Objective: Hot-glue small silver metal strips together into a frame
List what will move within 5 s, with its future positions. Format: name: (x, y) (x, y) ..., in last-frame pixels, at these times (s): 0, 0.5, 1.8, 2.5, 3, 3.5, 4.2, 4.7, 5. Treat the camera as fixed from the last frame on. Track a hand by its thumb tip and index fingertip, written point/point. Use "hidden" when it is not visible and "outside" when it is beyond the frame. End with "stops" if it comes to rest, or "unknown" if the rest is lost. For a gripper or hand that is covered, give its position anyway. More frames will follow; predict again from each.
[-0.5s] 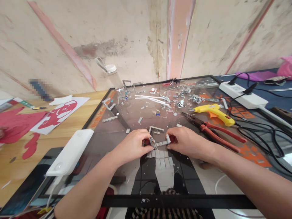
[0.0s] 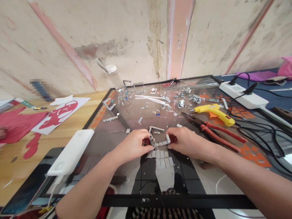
U-shaped silver metal frame: (161, 144) (160, 143) (149, 149) (123, 149) stops
left hand: (152, 147)/(152, 147) (153, 145)/(153, 143) (143, 146)/(142, 147) (118, 148)/(113, 155) (118, 155)/(120, 152) stops
right hand: (172, 145)/(170, 143) (170, 143)/(167, 142) (157, 148)/(157, 143) (130, 145)/(133, 144) (131, 147)/(129, 148) stops

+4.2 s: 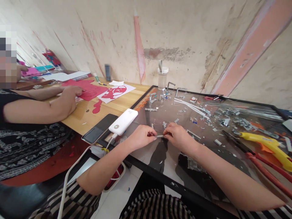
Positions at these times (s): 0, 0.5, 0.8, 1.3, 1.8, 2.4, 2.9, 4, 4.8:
U-shaped silver metal frame: (160, 136) (161, 136) (163, 136) (167, 136) stops

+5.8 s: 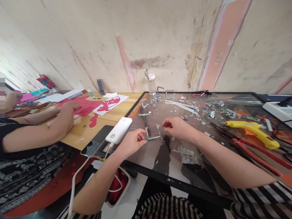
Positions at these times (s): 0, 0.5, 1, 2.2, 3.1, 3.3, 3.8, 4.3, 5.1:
L-shaped silver metal strip: (183, 130) (183, 130) (184, 130) (178, 116) (182, 124) (184, 124) (189, 120) (186, 120) (183, 120)
left hand: (146, 141)/(147, 135) (152, 140)/(153, 142) (180, 133)/(180, 132) (177, 117)/(180, 112) (184, 125)/(185, 122) (186, 128)/(186, 124) (191, 129)/(189, 128) (191, 130)/(187, 129) (188, 125)/(185, 123)
right hand: (167, 130)/(163, 129) (175, 123)/(170, 123) (204, 132)/(199, 134) (173, 133)/(171, 131) (199, 118)/(197, 117) (187, 128)/(184, 120) (192, 120)/(190, 117) (191, 123)/(188, 118) (188, 133)/(187, 130)

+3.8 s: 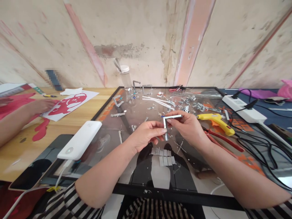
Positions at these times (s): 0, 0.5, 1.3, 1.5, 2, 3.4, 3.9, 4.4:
L-shaped silver metal strip: (166, 119) (163, 119) (160, 119) (160, 121) (154, 117) stops
row of small silver metal plates: (162, 152) (162, 152) (162, 152) (162, 152) (158, 152) (165, 138) stops
yellow hot glue gun: (215, 119) (215, 119) (215, 119) (215, 119) (215, 119) (215, 119) (216, 120) (219, 101)
left hand: (167, 130)/(165, 129) (167, 132)/(164, 130) (164, 127)/(162, 123) (165, 128)/(163, 124) (159, 122)/(159, 118) (159, 122)/(157, 121) stops
right hand: (168, 120)/(166, 117) (168, 124)/(165, 118) (165, 134)/(164, 131) (164, 134)/(164, 134) (160, 150)/(159, 148) (215, 119)/(213, 118) (221, 126)/(224, 127) (219, 115)/(220, 112)

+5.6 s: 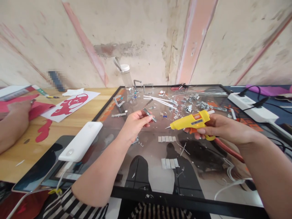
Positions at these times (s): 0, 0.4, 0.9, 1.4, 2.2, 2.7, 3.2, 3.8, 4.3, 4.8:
yellow hot glue gun: (193, 121) (182, 126) (177, 128) stops
right hand: (198, 131)/(190, 129) (189, 133)/(186, 135) (184, 136)/(182, 137) (182, 136)/(181, 138) (181, 134)/(179, 136) (181, 134)/(181, 136) (181, 135)/(181, 137) (180, 134)/(182, 137) (180, 132)/(183, 136) (181, 133)/(179, 134)

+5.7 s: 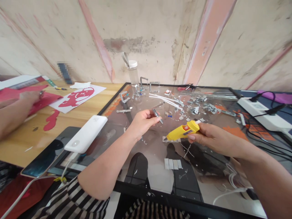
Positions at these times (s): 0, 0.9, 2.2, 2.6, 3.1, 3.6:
L-shaped silver metal strip: (156, 113) (156, 113) (157, 116) (158, 118) stops
left hand: (161, 118)/(160, 115) (161, 119)/(160, 116) (162, 122)/(162, 119) (161, 123)/(163, 120) (162, 124)/(164, 121) (162, 126)/(163, 123)
right hand: (188, 137)/(186, 137) (188, 136)/(188, 138) (191, 131)/(191, 135) (190, 133)/(192, 137) stops

